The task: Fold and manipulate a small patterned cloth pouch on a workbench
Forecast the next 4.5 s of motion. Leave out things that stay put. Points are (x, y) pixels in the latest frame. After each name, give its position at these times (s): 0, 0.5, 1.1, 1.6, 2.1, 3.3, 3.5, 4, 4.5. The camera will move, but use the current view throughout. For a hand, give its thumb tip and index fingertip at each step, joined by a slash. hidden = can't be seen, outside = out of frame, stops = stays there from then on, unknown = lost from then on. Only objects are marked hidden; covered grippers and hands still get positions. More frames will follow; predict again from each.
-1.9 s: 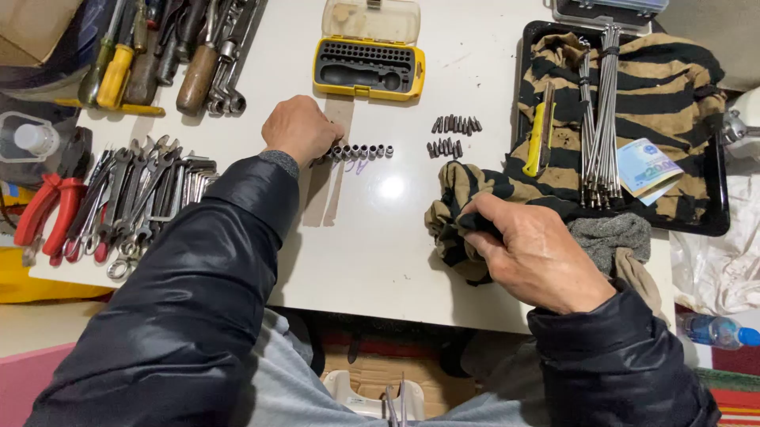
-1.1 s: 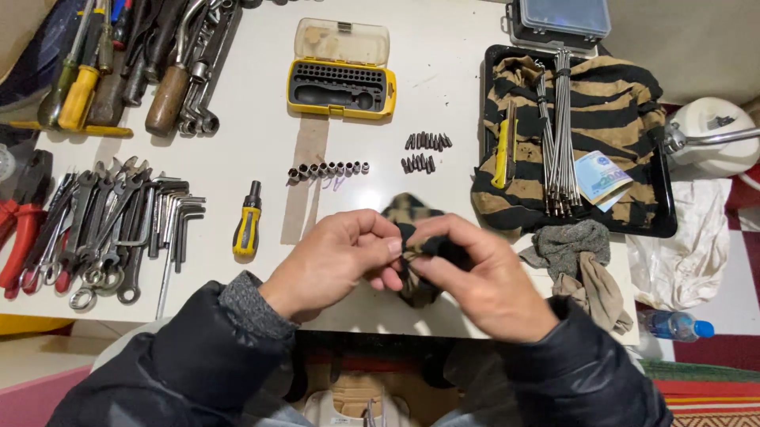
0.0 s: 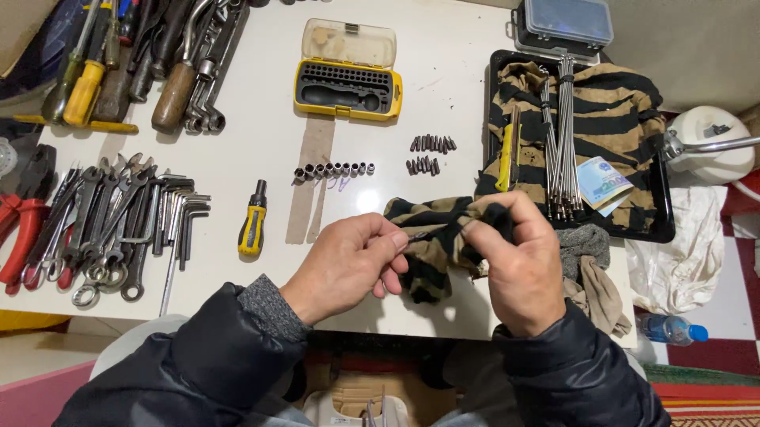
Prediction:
black and tan striped cloth: (437, 243) (440, 244) (430, 243) (426, 243) (425, 242) (427, 244) (428, 244) (431, 246) (418, 252)
small metal screwdriver bit: (414, 238) (425, 238) (427, 235) hidden hidden hidden (431, 239) (429, 240) hidden
left hand: (399, 236)/(406, 247) (412, 239)/(417, 253) (416, 240)/(420, 249) (420, 245)/(424, 253) (417, 238)/(422, 251) (424, 245)/(428, 258) (421, 245)/(426, 257) (416, 243)/(424, 260) (420, 239)/(419, 252)
right hand: (469, 223)/(473, 212) (460, 221)/(469, 198) (447, 229)/(455, 216) (440, 246)/(446, 229) (438, 243)/(448, 229) (446, 240)/(454, 228) (444, 244)/(449, 229) (457, 235)/(459, 216) (435, 251)/(430, 238)

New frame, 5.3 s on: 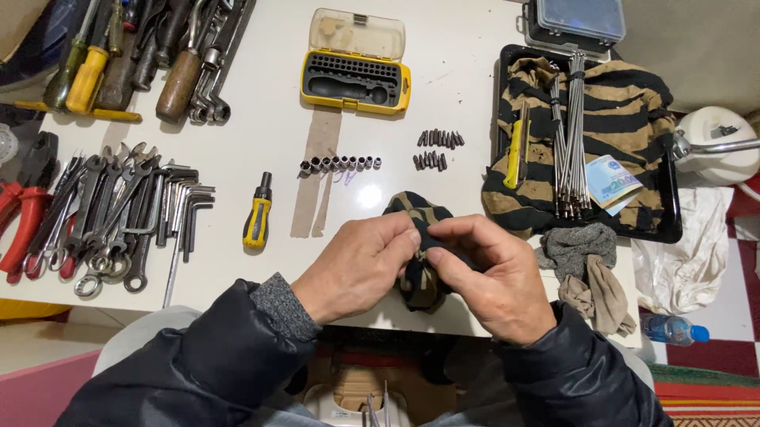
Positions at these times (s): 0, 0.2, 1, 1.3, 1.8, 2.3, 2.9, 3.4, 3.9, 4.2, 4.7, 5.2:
black and tan striped cloth: (420, 249) (426, 251) (436, 274) (418, 271) (429, 272) (421, 270) (424, 272) (423, 267) (422, 268) (431, 262) stops
left hand: (416, 227)/(411, 263) (423, 240)/(418, 259) (419, 256)/(431, 257) (425, 246)/(422, 267) (417, 226)/(416, 237) (409, 233)/(409, 255) (415, 231)/(414, 257) (420, 223)/(422, 231) (415, 224)/(416, 235) (422, 233)/(429, 244) (426, 237)/(431, 249) (431, 242)/(435, 251)
right hand: (434, 255)/(429, 231) (439, 257)/(438, 247) (447, 258)/(450, 258) (429, 262)/(428, 263) (451, 234)/(448, 217) (432, 243)/(426, 233) (431, 242)/(429, 231) (442, 234)/(436, 209) (441, 236)/(439, 221) (457, 220)/(456, 205) (456, 228)/(456, 215) (452, 236)/(455, 224)

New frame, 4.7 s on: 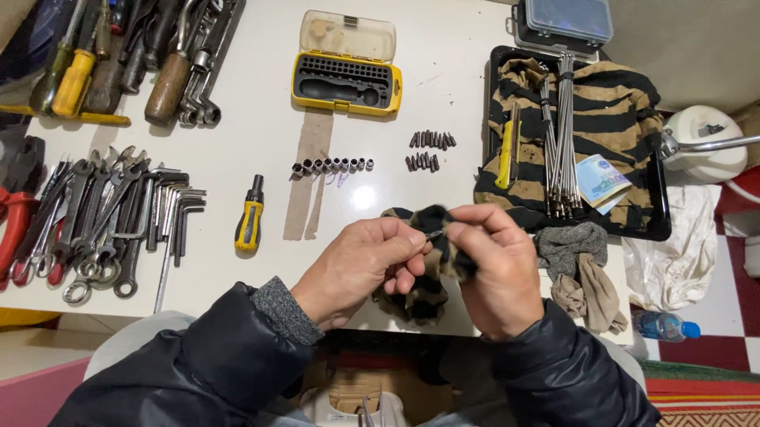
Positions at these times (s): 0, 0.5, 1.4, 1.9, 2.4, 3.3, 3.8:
small metal screwdriver bit: (433, 235) hidden hidden hidden hidden hidden (403, 232)
left hand: (420, 238)/(426, 250) (425, 243)/(429, 252) (424, 246)/(421, 246) (420, 240)/(422, 252) (416, 241)/(420, 252) (407, 232)/(412, 228) (400, 231)/(418, 220)
right hand: (450, 228)/(450, 216) (446, 236)/(449, 224) (435, 241)/(439, 218) (447, 231)/(449, 211) (462, 217)/(465, 203) (437, 235)/(441, 214) (449, 223)/(448, 210)

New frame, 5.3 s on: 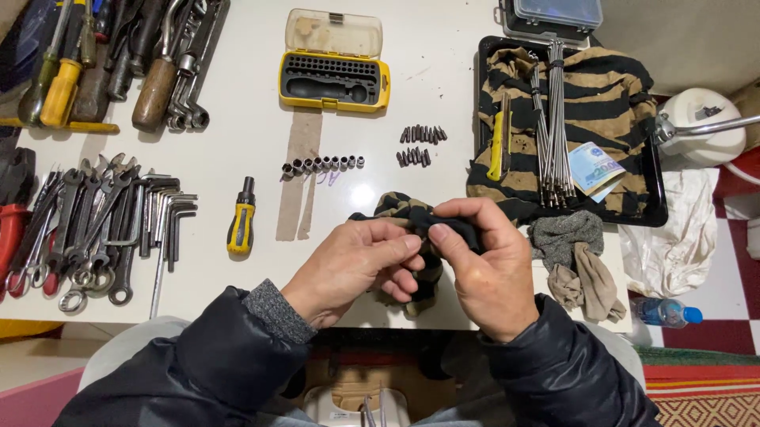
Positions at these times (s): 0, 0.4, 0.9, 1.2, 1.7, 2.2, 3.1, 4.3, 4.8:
black and tan striped cloth: (418, 246) (417, 245) (438, 235) (416, 237) (411, 233) (424, 234) (424, 238) (417, 236) (415, 239)
right hand: (440, 227)/(441, 210) (440, 223)/(440, 209) (472, 200)/(478, 179) (424, 229)/(421, 212) (432, 224)/(422, 207) (440, 218)/(433, 202) (437, 217)/(431, 201) (420, 227)/(414, 212) (426, 222)/(416, 210)

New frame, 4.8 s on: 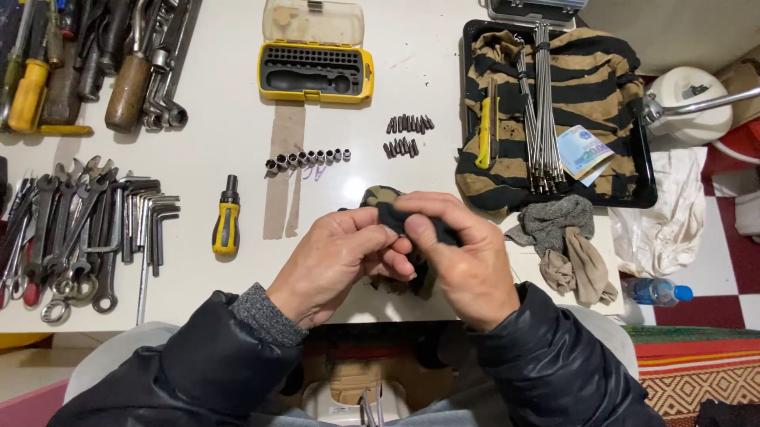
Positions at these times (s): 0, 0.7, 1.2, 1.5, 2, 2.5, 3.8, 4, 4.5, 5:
black and tan striped cloth: (401, 231) (404, 228) (405, 227) (411, 228) (424, 230) (418, 229) (413, 230) (413, 232) (409, 230) (400, 230)
right hand: (412, 213)/(402, 202) (412, 217)/(405, 201) (429, 206)/(424, 188) (425, 213)/(419, 192) (451, 192)/(452, 171) (434, 200)/(434, 184) (423, 209)/(417, 196) (425, 212)/(422, 199) (417, 214)/(418, 200) (398, 234)/(397, 217)

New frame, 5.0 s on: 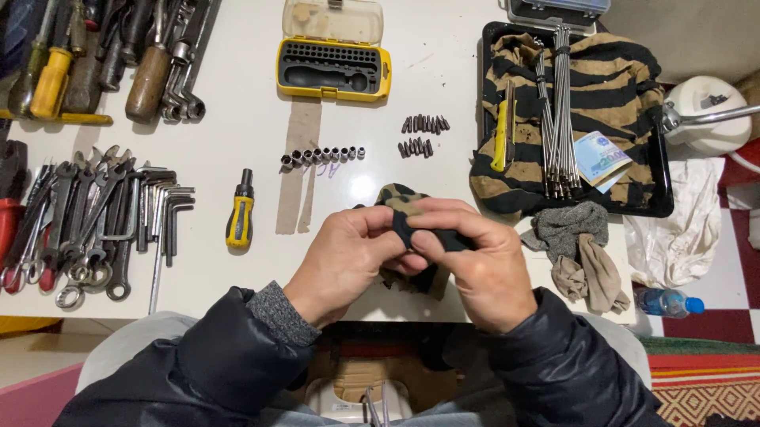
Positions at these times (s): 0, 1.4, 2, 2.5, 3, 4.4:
black and tan striped cloth: (416, 230) (418, 230) (427, 231) (427, 230) (424, 229) (436, 234)
left hand: (420, 232)/(427, 232) (410, 232)/(427, 233) (419, 235)/(434, 235) (418, 236)/(432, 235) (419, 239)/(428, 239) (419, 234)/(425, 257)
right hand: (414, 233)/(414, 217) (418, 227)/(416, 211) (439, 214)/(436, 199) (445, 211)/(441, 201) (435, 213)/(433, 198) (456, 200)/(454, 187)

